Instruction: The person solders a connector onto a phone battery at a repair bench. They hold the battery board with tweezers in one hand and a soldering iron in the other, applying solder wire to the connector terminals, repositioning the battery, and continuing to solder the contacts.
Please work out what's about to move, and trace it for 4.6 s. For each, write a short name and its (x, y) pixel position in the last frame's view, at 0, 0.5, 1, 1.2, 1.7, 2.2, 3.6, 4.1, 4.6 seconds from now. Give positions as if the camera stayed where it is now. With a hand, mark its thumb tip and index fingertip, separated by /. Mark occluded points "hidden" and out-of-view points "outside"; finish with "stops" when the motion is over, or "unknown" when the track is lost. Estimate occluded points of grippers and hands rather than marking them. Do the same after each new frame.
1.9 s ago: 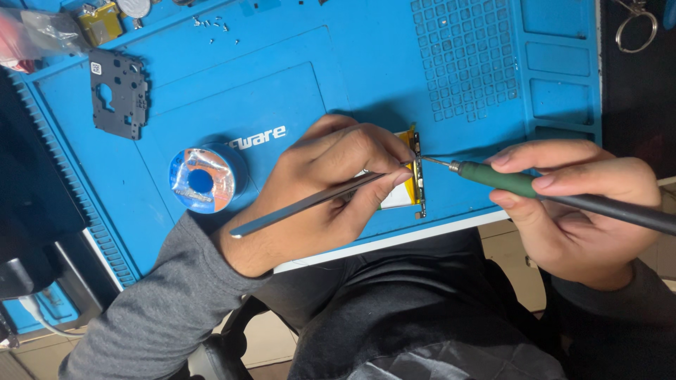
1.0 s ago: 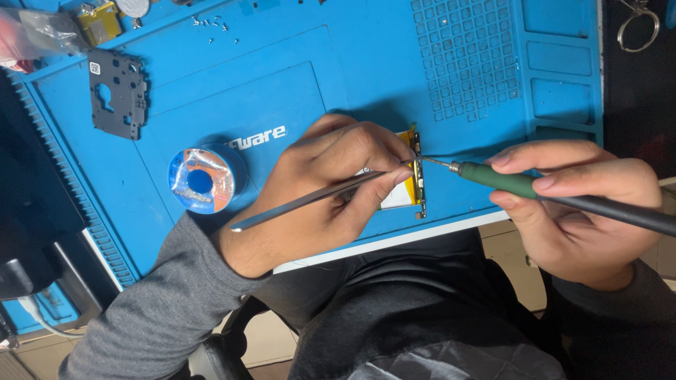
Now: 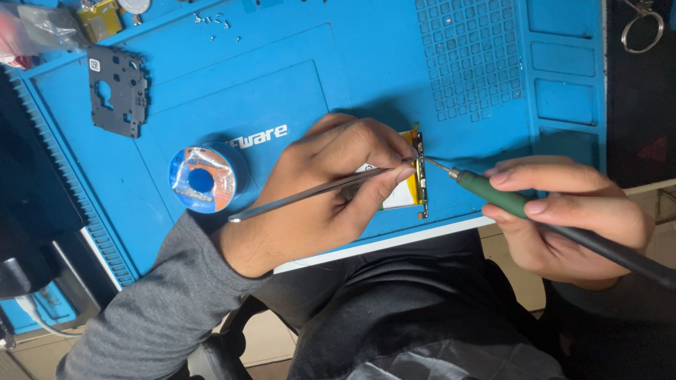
soldering iron with green grip: (530, 210) (531, 208) (530, 206) (529, 207) (535, 202) (534, 202) (535, 194) stops
right hand: (487, 209)/(538, 193) (489, 207)/(539, 191) (488, 202)/(539, 188) (487, 204)/(539, 189) (494, 200)/(550, 182) (492, 197)/(547, 182) (496, 192)/(554, 173) stops

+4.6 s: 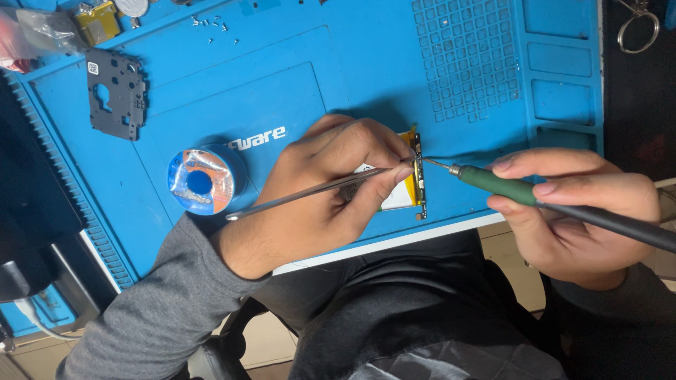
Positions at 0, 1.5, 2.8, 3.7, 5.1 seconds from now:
metal tweezers: (318, 189) (319, 189) (319, 188) (316, 185) (287, 126)
soldering iron with green grip: (533, 195) (533, 195) (531, 196) (533, 196) (625, 157)
left hand: (402, 176)/(390, 170) (402, 175)/(391, 170) (401, 175)/(387, 172) (399, 172)/(387, 170) (389, 139)/(365, 137)
right hand: (497, 194)/(554, 175) (495, 194)/(552, 175) (494, 193)/(551, 175) (495, 195)/(553, 176) (582, 175)/(587, 136)

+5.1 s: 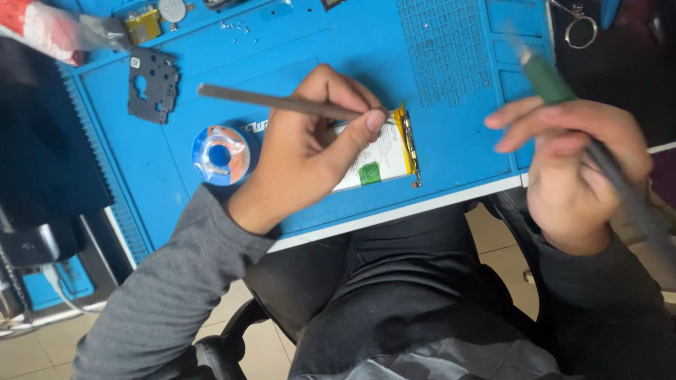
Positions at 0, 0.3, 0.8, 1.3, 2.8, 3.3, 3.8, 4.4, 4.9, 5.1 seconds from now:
metal tweezers: (296, 104) (203, 88) (187, 174) stops
soldering iron with green grip: (576, 121) (479, 97) (407, 88) (462, 125) (497, 230) stops
white phone battery with yellow edges: (370, 150) (370, 150) (373, 139) (361, 162) stops
thin strand of solder wire: hidden (284, 218) (284, 218) (354, 264) (295, 199) stops
left hand: (382, 112)/(362, 112) (207, 159)/(188, 138) (232, 240)/(225, 215) (341, 266)/(337, 262) (370, 235)/(359, 225) (378, 229)/(366, 220) (381, 227)/(369, 218) stops
right hand: (542, 138)/(546, 109) (427, 183)/(443, 112) (373, 172)/(384, 110) (414, 166)/(436, 134) (464, 231)/(492, 214) (463, 236)/(491, 218) (461, 235)/(487, 219) (462, 235)/(490, 220) (460, 235)/(481, 220) (460, 235)/(482, 220)

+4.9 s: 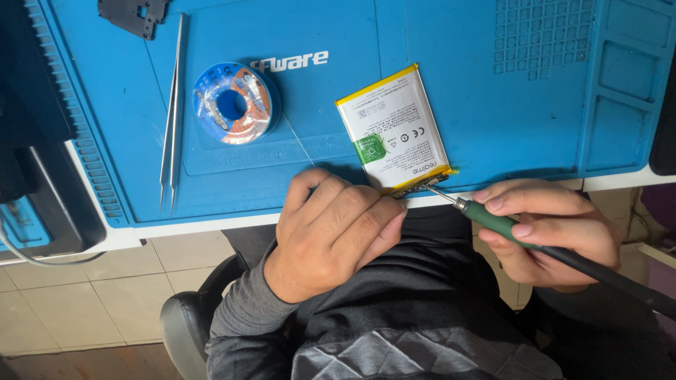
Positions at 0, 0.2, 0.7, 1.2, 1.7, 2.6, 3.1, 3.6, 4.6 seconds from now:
left hand: (403, 212)/(395, 200) (405, 211)/(396, 201) (406, 212)/(395, 199) (406, 207)/(397, 198) (358, 220)/(368, 216) (378, 219)/(377, 215) (381, 218)/(377, 213) (381, 218)/(377, 213) (381, 214)/(376, 207)

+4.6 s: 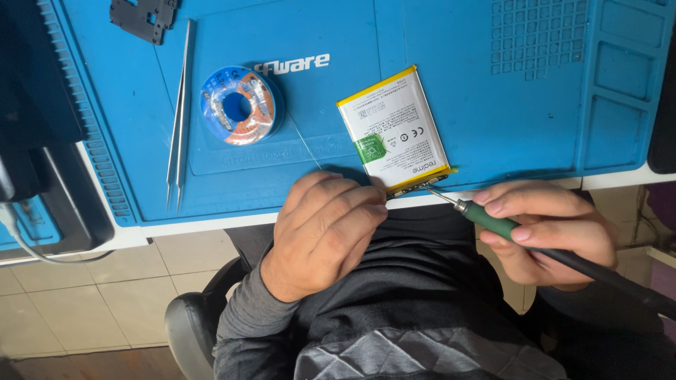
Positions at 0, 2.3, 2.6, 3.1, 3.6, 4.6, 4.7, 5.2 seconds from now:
metal tweezers: (182, 115) hidden (354, 86) (368, 168) (341, 124) (334, 160) stops
soldering iron with green grip: (528, 237) hidden (514, 125) (507, 116) (611, 180) (516, 239) stops
thin strand of solder wire: (319, 167) (300, 233) (300, 233) (300, 233) (300, 233) hidden hidden hidden
left hand: (382, 213)/(376, 205) (398, 27)/(416, 14) (395, 151)/(377, 119) (412, 206)/(395, 181) (398, 171)/(376, 153) (399, 192)/(377, 165) stops
right hand: (483, 231)/(521, 225) (603, 142)/outside (451, 194)/(491, 144) (441, 176)/(476, 124) (618, 225)/(589, 178) (482, 239)/(515, 230) stops

